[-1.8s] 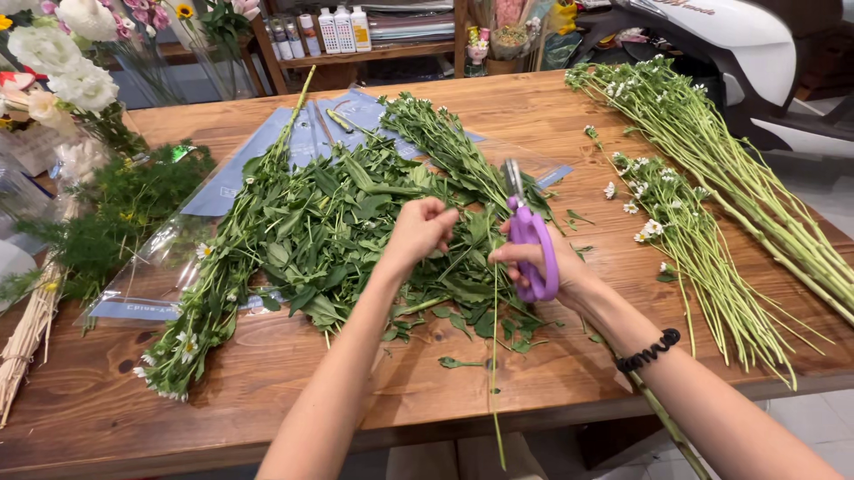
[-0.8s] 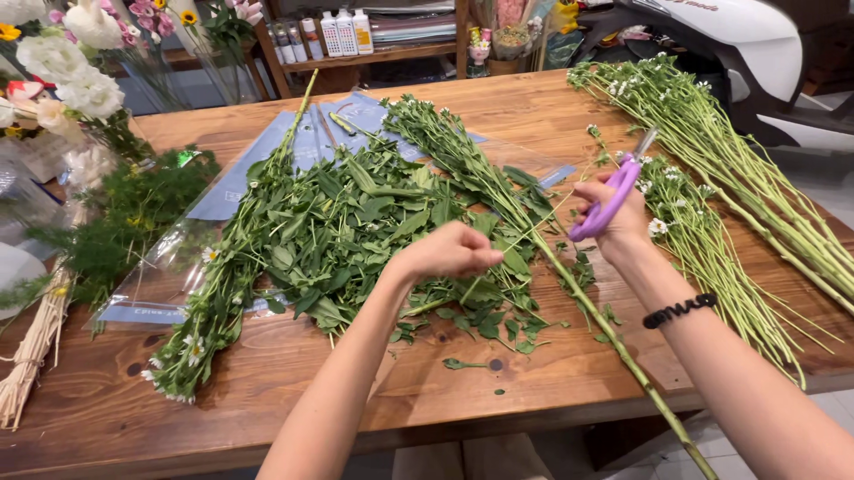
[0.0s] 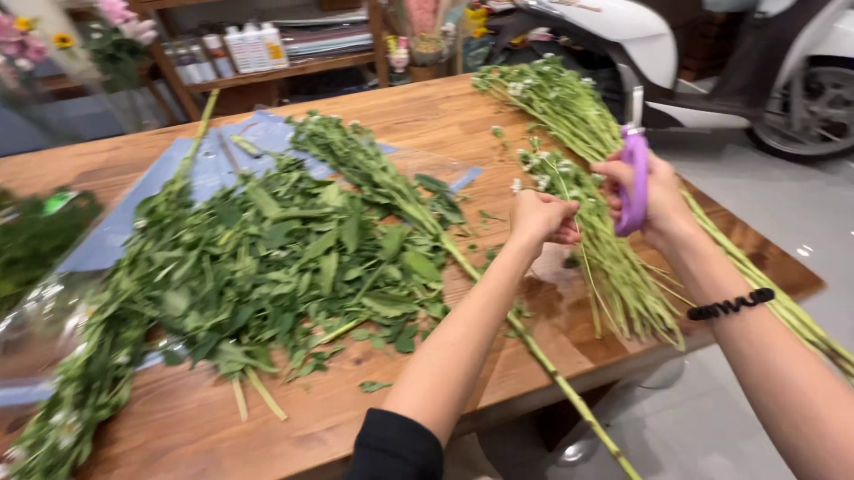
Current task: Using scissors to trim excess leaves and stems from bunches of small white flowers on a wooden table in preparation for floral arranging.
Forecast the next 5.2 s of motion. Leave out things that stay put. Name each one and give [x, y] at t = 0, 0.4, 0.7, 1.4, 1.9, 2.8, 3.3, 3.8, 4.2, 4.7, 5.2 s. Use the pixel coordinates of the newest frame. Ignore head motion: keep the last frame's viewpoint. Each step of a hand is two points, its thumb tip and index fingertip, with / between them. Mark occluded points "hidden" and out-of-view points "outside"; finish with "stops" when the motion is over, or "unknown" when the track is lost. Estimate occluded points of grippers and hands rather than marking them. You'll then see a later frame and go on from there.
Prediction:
purple-handled scissors: [634, 163] [636, 196] [571, 199] [467, 231] [488, 230] [485, 251] [512, 214] [489, 205] [453, 224] [487, 203] [511, 195]
thick branching flower stalk: [431, 229] [431, 229] [431, 229] [420, 225] [431, 231] [412, 266] [361, 273] stops
thin white-flowered sprig: [582, 237] [598, 244] hidden hidden hidden hidden hidden hidden hidden hidden hidden
thin white-flowered sprig: hidden hidden hidden hidden [375, 171] [368, 159] [446, 190] [443, 237] [405, 279] [408, 287] [440, 237]
left hand: [582, 204]/[579, 213] [599, 210]/[599, 213] [517, 183]/[517, 179] [413, 220]/[416, 220] [439, 219]/[411, 210] [423, 219]/[419, 215] [444, 280]/[440, 278] [400, 346]/[393, 338] [435, 191]/[433, 199] [448, 216]/[449, 214] [438, 221]/[436, 225]
right hand: [596, 163]/[610, 160] [602, 197]/[616, 191] [542, 211]/[556, 198] [460, 251]/[469, 222] [460, 253]/[477, 227] [500, 270]/[477, 239] [480, 213]/[491, 212] [456, 201]/[472, 188] [417, 232]/[428, 218] [451, 198]/[471, 190] [473, 190]/[498, 181]

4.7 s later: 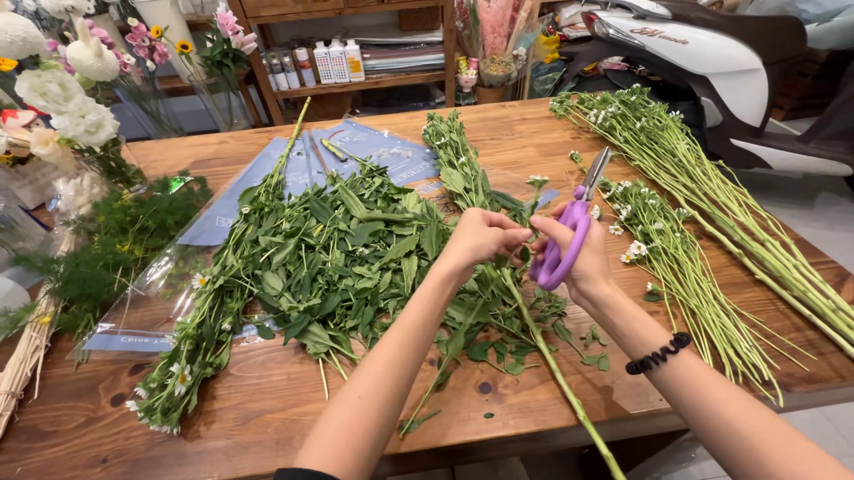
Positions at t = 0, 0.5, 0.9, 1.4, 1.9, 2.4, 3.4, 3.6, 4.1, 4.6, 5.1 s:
purple-handled scissors: [571, 227] [595, 222] [585, 217] [624, 213] [578, 210] [653, 177] [560, 218] [558, 218] [533, 242] stops
thin white-flowered sprig: [480, 300] [515, 256] [531, 251] [545, 232] [536, 205] [620, 178] [524, 309] [511, 308] [503, 328] [509, 334] [533, 335]
left hand: [528, 235]/[528, 234] [516, 239]/[512, 243] [558, 223]/[553, 238] [507, 243]/[501, 266] [509, 224]/[512, 247] [473, 257]/[476, 278] [537, 275]/[526, 287] [527, 265]/[522, 282] [491, 229]/[489, 218] [492, 236]/[493, 235] [498, 220]/[487, 221]
right hand: [535, 218]/[555, 213] [556, 212]/[582, 206] [548, 211]/[571, 205] [586, 209]/[615, 201] [539, 199]/[566, 197] [609, 173]/[644, 166] [520, 216]/[542, 207] [519, 221]/[540, 210] [497, 249]/[510, 233] stops

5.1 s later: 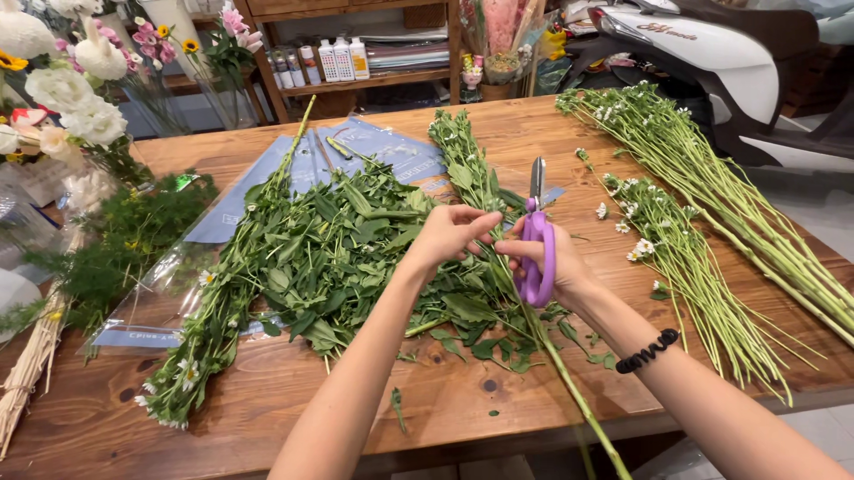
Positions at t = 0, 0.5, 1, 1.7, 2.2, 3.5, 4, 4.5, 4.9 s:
purple-handled scissors: [536, 237] [545, 236] [546, 239] [545, 245] [562, 227] [618, 267] [618, 250] [669, 206] [664, 228]
thin white-flowered sprig: [538, 333] [537, 334] [540, 334] [542, 339] [531, 327] [537, 222] [501, 228] [658, 276] hidden
left hand: [503, 217]/[492, 219] [504, 232]/[501, 230] [460, 212]/[462, 215] [497, 227]/[488, 234] [523, 262]/[515, 271] [525, 185]/[522, 194] [482, 178]/[476, 184] [656, 223]/[654, 230] [608, 204]/[600, 212]
right hand: [497, 248]/[513, 232] [505, 244]/[522, 228] [507, 249]/[522, 233] [509, 256]/[521, 240] [523, 232]/[540, 219] [581, 280]/[586, 266] [581, 249]/[596, 253] [660, 219]/[666, 202] [642, 239]/[657, 228]

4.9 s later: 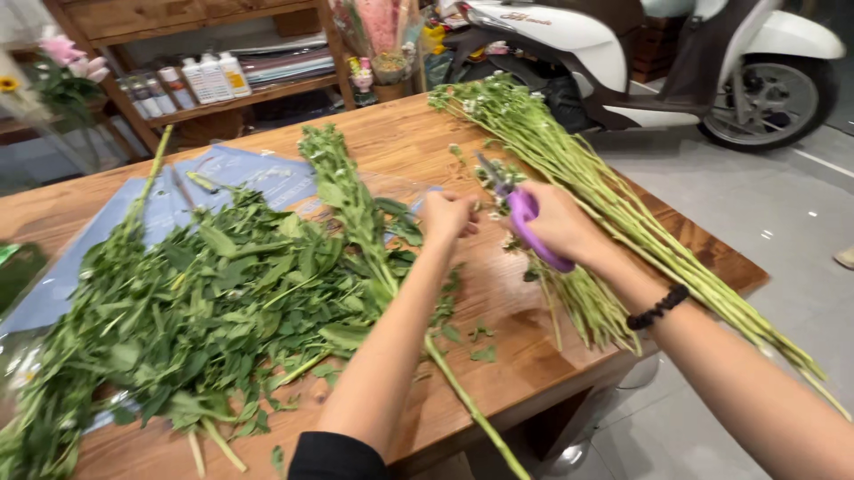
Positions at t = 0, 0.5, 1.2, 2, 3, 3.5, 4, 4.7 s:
purple-handled scissors: [523, 213] [419, 277] [444, 276] [439, 268] [410, 237] [402, 236] [405, 234] [446, 206]
thin white-flowered sprig: hidden hidden [347, 209] [342, 211] [372, 293] [379, 285] [363, 299] [396, 272]
left hand: [480, 197]/[476, 204] [388, 261]/[381, 269] [378, 247]/[373, 245] [373, 241]/[367, 245] [361, 358]/[358, 348] [353, 304]/[354, 312] [367, 235]/[369, 241] [353, 240]/[350, 248]
right hand: [505, 229]/[519, 214] [398, 316]/[416, 285] [464, 291]/[439, 264] [457, 285]/[437, 260] [373, 235]/[393, 229] [366, 247]/[389, 229] [364, 234]/[382, 226] [408, 205]/[428, 192]

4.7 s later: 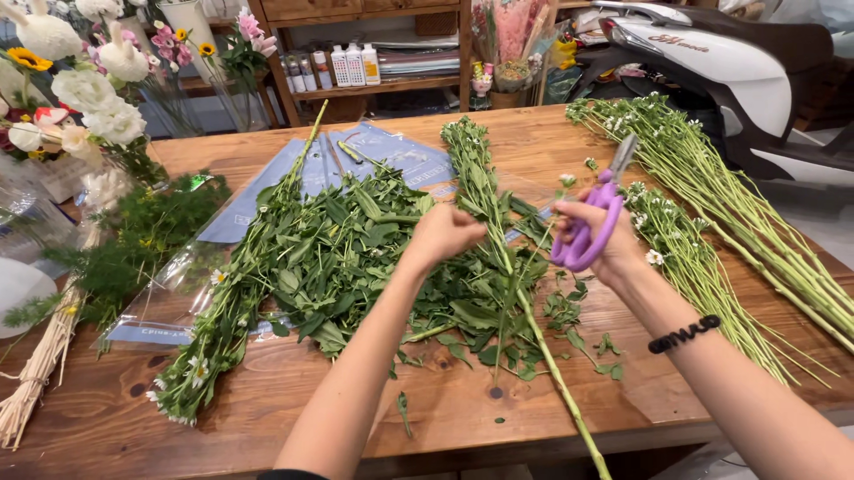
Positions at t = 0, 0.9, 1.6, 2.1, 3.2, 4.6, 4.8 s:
purple-handled scissors: [596, 213] [584, 206] [591, 205] [657, 204] [560, 216] [676, 232] [738, 257]
thin white-flowered sprig: [527, 267] [518, 261] [530, 254] [559, 224] [517, 256] [652, 265] [693, 292]
left hand: [493, 227]/[484, 235] [505, 204]/[508, 213] [551, 215]/[547, 231] [508, 260]/[497, 286] [525, 246]/[519, 269] [656, 262]/[651, 267] [718, 283]/[714, 289]
right hand: [557, 205]/[579, 196] [545, 205]/[564, 196] [552, 210]/[570, 198] [624, 194]/[652, 191] [522, 220]/[545, 209] [641, 239]/[657, 230] [704, 263]/[726, 250]

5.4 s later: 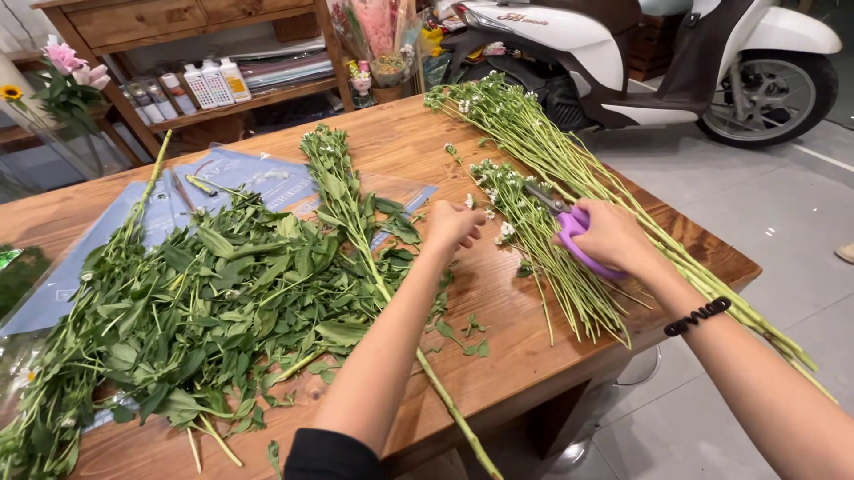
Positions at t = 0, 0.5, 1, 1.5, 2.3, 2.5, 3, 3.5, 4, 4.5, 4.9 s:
purple-handled scissors: [571, 227] [420, 275] [407, 276] [429, 259] [429, 222] [422, 214] [401, 223] [418, 211] [405, 216] [424, 204] [478, 182]
thin white-flowered sprig: hidden hidden hidden [324, 189] [357, 213] [383, 233] [371, 243] [381, 240] [379, 250] [385, 222] [392, 224]
left hand: [486, 218]/[482, 222] [352, 242]/[356, 243] [375, 247]/[378, 242] [366, 235]/[365, 234] [358, 266]/[358, 264] [364, 293]/[364, 289] [345, 235]/[339, 245] [363, 252]/[377, 263] [373, 223]/[388, 239] [373, 239]/[368, 262] [331, 263]/[318, 283]
right hand: [559, 246]/[574, 230] [405, 297]/[418, 278] [391, 307]/[406, 278] [438, 276]/[425, 254] [397, 216]/[414, 215] [392, 209]/[413, 202] [367, 234]/[388, 218] [386, 207]/[410, 202] [370, 225]/[389, 214] [387, 213]/[406, 200] [445, 185]/[466, 173]

